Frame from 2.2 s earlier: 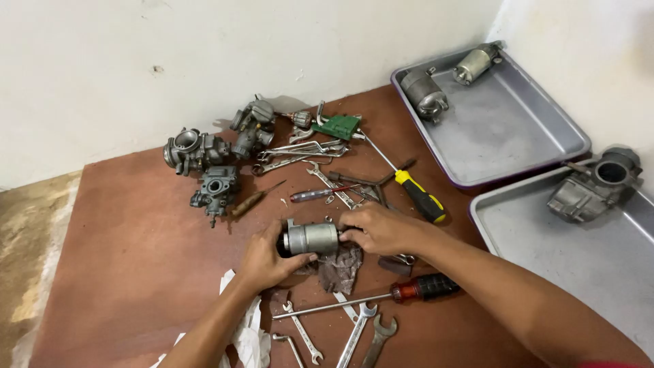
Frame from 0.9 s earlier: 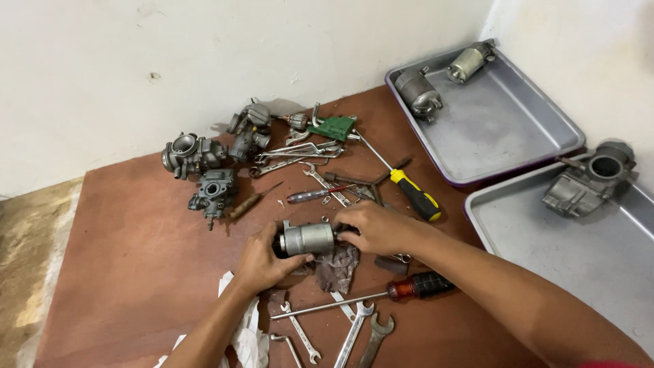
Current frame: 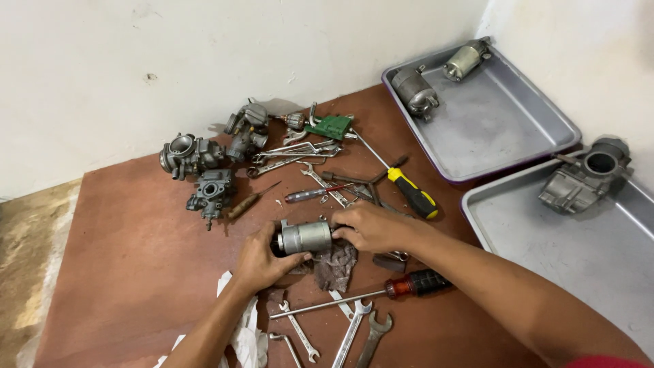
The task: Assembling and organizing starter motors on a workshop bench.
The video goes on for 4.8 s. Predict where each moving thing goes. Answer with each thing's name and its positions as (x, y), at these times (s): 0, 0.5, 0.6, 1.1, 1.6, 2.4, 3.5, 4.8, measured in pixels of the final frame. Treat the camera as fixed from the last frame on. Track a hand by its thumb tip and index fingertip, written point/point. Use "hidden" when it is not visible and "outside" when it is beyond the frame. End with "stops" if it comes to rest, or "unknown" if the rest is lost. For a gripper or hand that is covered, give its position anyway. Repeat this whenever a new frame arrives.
left hand: (305, 258)/(285, 230) (304, 258)/(284, 231) (304, 258)/(284, 230) (305, 258)/(285, 230) (304, 259)/(284, 232) (305, 259)/(284, 231) (304, 258)/(285, 231) (284, 226)/(278, 252)
right hand: (342, 232)/(333, 230) (339, 236)/(334, 227) (337, 236)/(332, 229) (337, 233)/(336, 233) (338, 235)/(339, 231) (340, 235)/(343, 234) (337, 231)/(337, 230) (325, 237)/(325, 225)

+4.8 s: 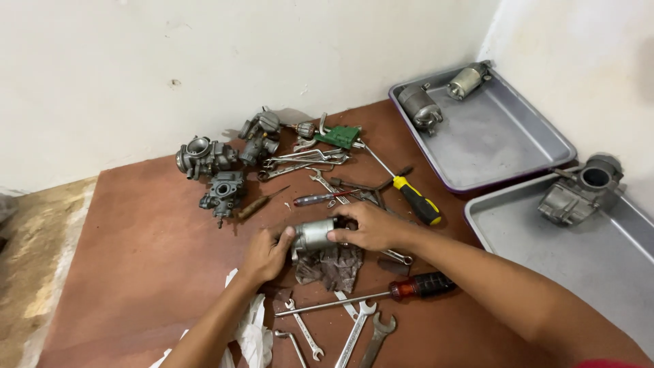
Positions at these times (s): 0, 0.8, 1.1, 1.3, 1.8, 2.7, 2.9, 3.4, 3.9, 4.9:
left hand: (292, 227)/(285, 253) (313, 247)/(294, 226) (314, 265)/(301, 217) (308, 264)/(301, 212) (312, 257)/(298, 223) (309, 255)/(296, 228) (314, 256)/(301, 218) (314, 253)/(298, 224) (313, 250)/(295, 229) (313, 248)/(290, 234)
right hand: (333, 238)/(331, 227) (328, 206)/(343, 229) (328, 204)/(345, 227) (330, 203)/(346, 226) (331, 209)/(350, 234) (345, 228)/(343, 223) (344, 230)/(342, 226) (340, 229)/(345, 229) (338, 226)/(345, 228) (337, 222)/(331, 225)

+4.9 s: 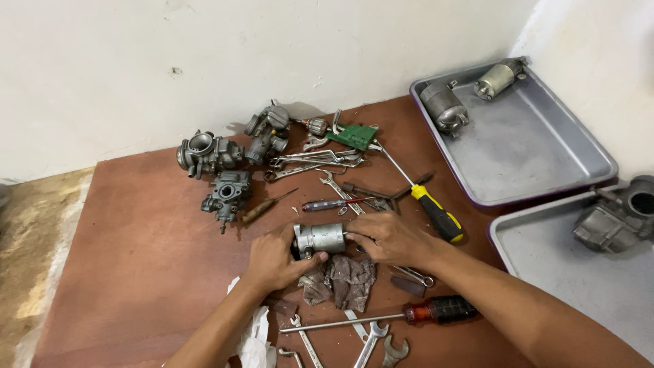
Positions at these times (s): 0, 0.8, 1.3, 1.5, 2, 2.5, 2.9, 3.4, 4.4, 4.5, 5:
right hand: (353, 231)/(346, 234) (353, 234)/(345, 229) (352, 234)/(346, 228) (352, 238)/(347, 230) (351, 235)/(347, 232) (351, 233)/(350, 233) (348, 235)/(354, 238) (349, 235)/(352, 238) (351, 238)/(344, 227) (349, 244)/(344, 224) (341, 252)/(333, 223)

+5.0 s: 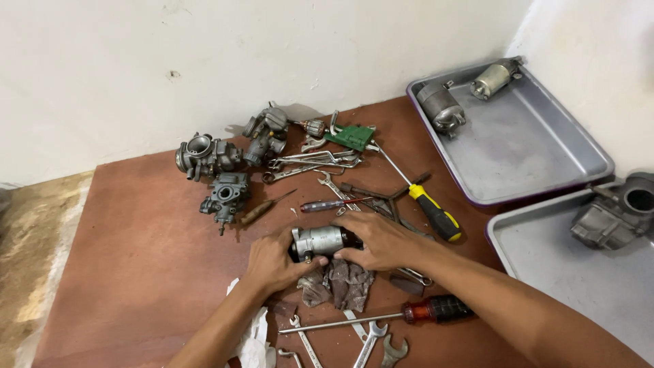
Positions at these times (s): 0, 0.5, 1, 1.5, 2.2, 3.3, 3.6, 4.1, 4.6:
left hand: (319, 261)/(301, 236) (320, 260)/(298, 242) (319, 263)/(303, 237) (322, 280)/(302, 238) (326, 283)/(314, 225) (320, 255)/(300, 243) (318, 249)/(300, 241) (312, 245)/(299, 242) (313, 258)/(299, 248)
right hand: (339, 252)/(331, 224) (339, 255)/(332, 227) (341, 256)/(334, 229) (343, 251)/(338, 231) (336, 229)/(345, 241) (336, 222)/(345, 237) (347, 217)/(351, 226) (353, 232)/(359, 224) (335, 245)/(338, 227)

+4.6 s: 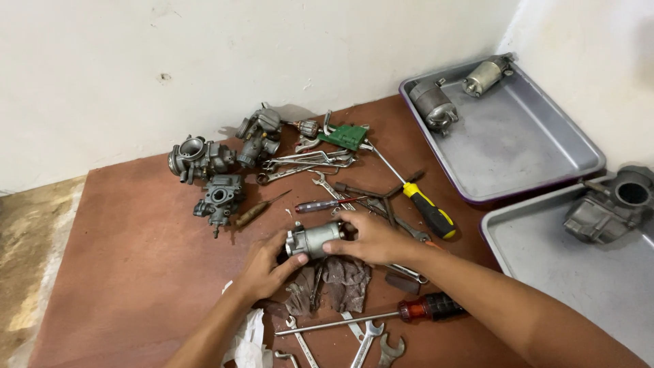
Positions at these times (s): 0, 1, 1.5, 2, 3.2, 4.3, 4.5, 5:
silver cylindrical starter motor: (316, 240) (319, 245) (325, 228) (319, 242) (319, 245) (323, 253) stops
left hand: (306, 259)/(292, 249) (317, 280)/(295, 212) (318, 279)/(293, 211) (318, 268)/(307, 224) (317, 271)/(302, 228) (324, 279)/(300, 247) stops
right hand: (328, 246)/(331, 227) (323, 256)/(328, 241) (333, 231)/(336, 227) (325, 250)/(325, 239) (332, 267)/(326, 228) (355, 251)/(353, 238) (355, 249)/(353, 241) (362, 247)/(361, 245)

